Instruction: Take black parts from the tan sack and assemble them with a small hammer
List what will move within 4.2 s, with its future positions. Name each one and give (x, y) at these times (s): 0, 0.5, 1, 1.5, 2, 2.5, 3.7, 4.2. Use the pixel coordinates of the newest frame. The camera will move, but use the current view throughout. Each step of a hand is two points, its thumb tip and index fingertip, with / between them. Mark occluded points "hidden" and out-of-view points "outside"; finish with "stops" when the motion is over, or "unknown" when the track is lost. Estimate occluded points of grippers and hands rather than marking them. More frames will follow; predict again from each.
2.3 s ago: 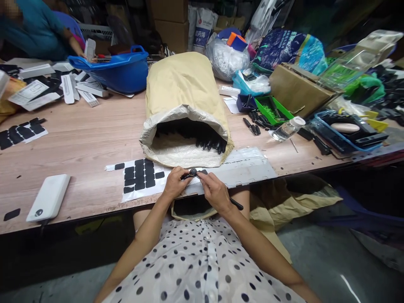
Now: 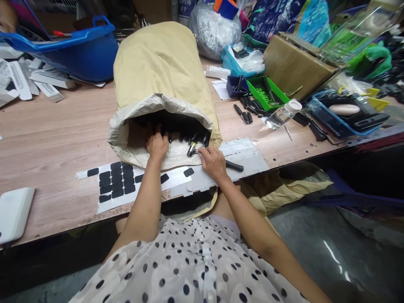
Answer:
small hammer with black handle: (217, 159) (216, 159) (216, 159) (216, 158) (215, 158) (218, 159) (205, 187) (212, 180)
handful of black pen-shaped parts: (165, 137) (167, 146) (171, 146) (170, 150) (168, 150) (168, 151) (164, 152) (164, 152)
left hand: (166, 136)/(161, 127) (162, 112)/(157, 112) (175, 118)/(168, 114) (168, 135)/(164, 128) (184, 149)/(182, 149) (183, 157)/(184, 154) (179, 174)/(180, 172) (179, 174)/(179, 171)
right hand: (200, 154)/(197, 150) (200, 154)/(197, 150) (201, 155)/(197, 151) (200, 154)/(197, 150) (200, 153)/(198, 150) (203, 152)/(201, 149) (189, 176)/(181, 171) (197, 170)/(190, 163)

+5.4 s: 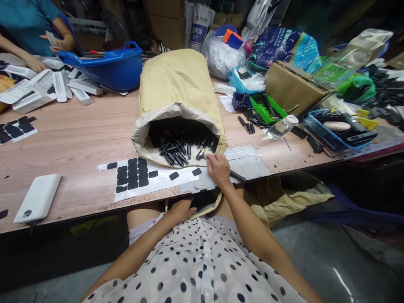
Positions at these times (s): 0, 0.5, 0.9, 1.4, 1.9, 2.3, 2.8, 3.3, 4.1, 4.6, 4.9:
small hammer with black handle: (222, 167) (222, 167) (222, 168) (220, 171) (210, 189) (214, 187) (223, 166) stops
black pen-shaped part: hidden (170, 149) (186, 170) (185, 175) (182, 176) (184, 175) (185, 176) (200, 206) hidden hidden hidden
black pen-shaped part: hidden hidden hidden hidden hidden hidden hidden hidden (169, 155) (176, 167) (187, 177)
left hand: (196, 209)/(195, 206) (171, 150)/(170, 145) (185, 168)/(186, 166) (185, 177)/(186, 173) (186, 177)/(187, 174) (185, 177)/(187, 174) (186, 177)/(185, 175) (199, 208)/(201, 208) (171, 157)/(167, 156) (177, 170)/(177, 163) (186, 180)/(188, 175)
right hand: (208, 160)/(205, 156) (207, 159)/(204, 156) (208, 159)/(205, 156) (207, 162)/(203, 158) (196, 180)/(189, 174) (201, 177)/(194, 171) (210, 157)/(206, 154) stops

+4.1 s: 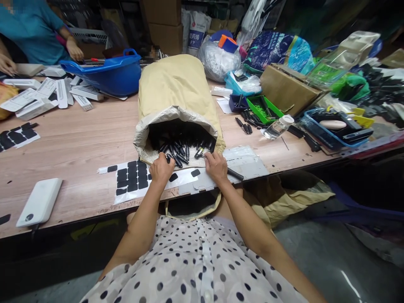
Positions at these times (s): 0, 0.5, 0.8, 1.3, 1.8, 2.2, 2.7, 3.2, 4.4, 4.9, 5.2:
small hammer with black handle: (220, 166) (220, 166) (221, 166) (216, 178) (211, 194) (216, 192) (222, 167) (221, 167) (220, 166) (211, 181) (207, 191)
black pen-shaped part: (168, 157) (175, 169) (186, 178) (186, 178) (183, 177) (188, 177) (187, 178) hidden hidden hidden hidden
left hand: (170, 159)/(166, 158) (176, 171)/(176, 165) (185, 181)/(187, 177) (186, 181)/(187, 177) (185, 181)/(187, 178) (186, 180)/(187, 178) (187, 180)/(187, 178) (193, 207)/(195, 206) (181, 180)/(184, 176) (182, 182)/(181, 171) (182, 183)/(179, 169)
right hand: (206, 158)/(203, 155) (206, 159)/(204, 155) (206, 159)/(204, 155) (204, 170)/(198, 163) (196, 183)/(188, 175) (202, 179)/(194, 172) (208, 159)/(204, 154) (207, 159)/(204, 154) (207, 159)/(203, 154) (198, 171)/(191, 165) (192, 184)/(183, 178)

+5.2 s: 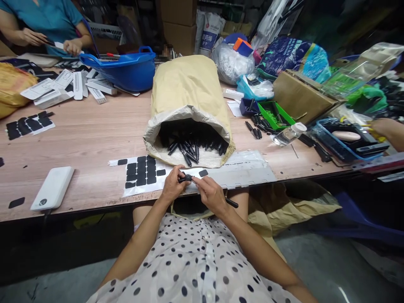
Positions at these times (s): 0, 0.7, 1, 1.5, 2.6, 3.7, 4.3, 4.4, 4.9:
small hammer with black handle: (213, 192) (229, 169) (229, 167) (227, 167) (227, 167) (211, 191) (228, 173) (230, 172) (229, 170)
black pen-shaped part: (184, 178) (186, 179) (186, 180) (199, 206) hidden hidden hidden hidden hidden
left hand: (188, 181)/(185, 168) (187, 180)/(189, 177) (188, 181)/(189, 178) (198, 208)/(202, 207) (186, 176)/(188, 170) (184, 180)/(182, 159) (185, 181)/(189, 167) (186, 181)/(189, 170) (189, 181)/(190, 177)
right hand: (199, 183)/(190, 177) (218, 160)/(212, 155) (215, 159)/(212, 155) (214, 158)/(210, 155) (213, 158)/(210, 155) (197, 181)/(188, 177) (215, 162)/(210, 157) stops

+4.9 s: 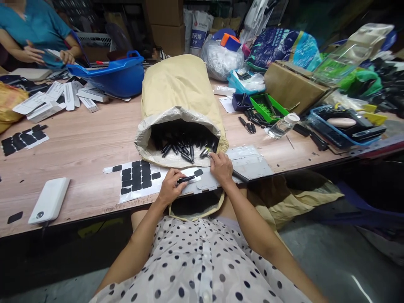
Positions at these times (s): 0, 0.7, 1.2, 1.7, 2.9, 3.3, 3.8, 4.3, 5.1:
small hammer with black handle: (226, 167) (225, 167) (224, 167) (225, 168) (215, 187) (227, 169) stops
black pen-shaped part: (186, 178) (198, 209) hidden hidden hidden hidden hidden hidden hidden
black pen-shaped part: hidden hidden (180, 150) (184, 179) (183, 178) (185, 178) (204, 209) hidden hidden
left hand: (186, 182)/(187, 179) (197, 210)/(201, 206) (182, 161)/(185, 158) (183, 181)/(183, 176) (183, 179)/(184, 177) (183, 180)/(183, 177) (200, 210)/(201, 210) (194, 180)/(195, 179) (178, 168)/(179, 165)
right hand: (212, 160)/(209, 155) (210, 159)/(208, 155) (210, 159)/(207, 155) (212, 159)/(208, 155) (200, 176)/(192, 171) (213, 160)/(208, 156) stops

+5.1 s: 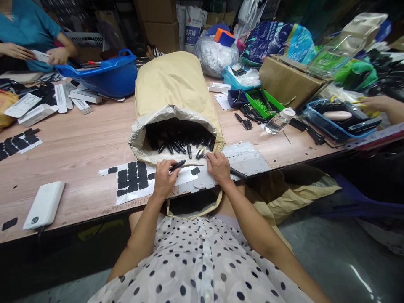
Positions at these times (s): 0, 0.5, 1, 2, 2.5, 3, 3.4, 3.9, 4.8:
small hammer with black handle: (223, 166) (218, 171) (207, 187) (221, 168) (220, 167) (221, 167) (220, 167) (221, 167) (211, 184)
black pen-shaped part: (177, 166) (179, 176) (177, 177) (182, 184) (188, 201) hidden hidden hidden hidden
black pen-shaped part: hidden hidden hidden hidden hidden (166, 147) (164, 145) (182, 175) (181, 175)
left hand: (175, 168)/(176, 165) (179, 179)/(180, 175) (179, 179)/(181, 176) (185, 186)/(185, 184) (189, 205)/(191, 202) (168, 151)/(168, 147) (165, 151)/(164, 150) (182, 178)/(183, 174) (181, 178)/(183, 174)
right hand: (208, 159)/(205, 156) (206, 162)/(200, 156) (191, 178)/(184, 175) (205, 162)/(202, 160) (204, 162)/(202, 160) (205, 162)/(201, 160) (204, 162)/(201, 161) (205, 162)/(201, 160) (196, 177)/(188, 171)

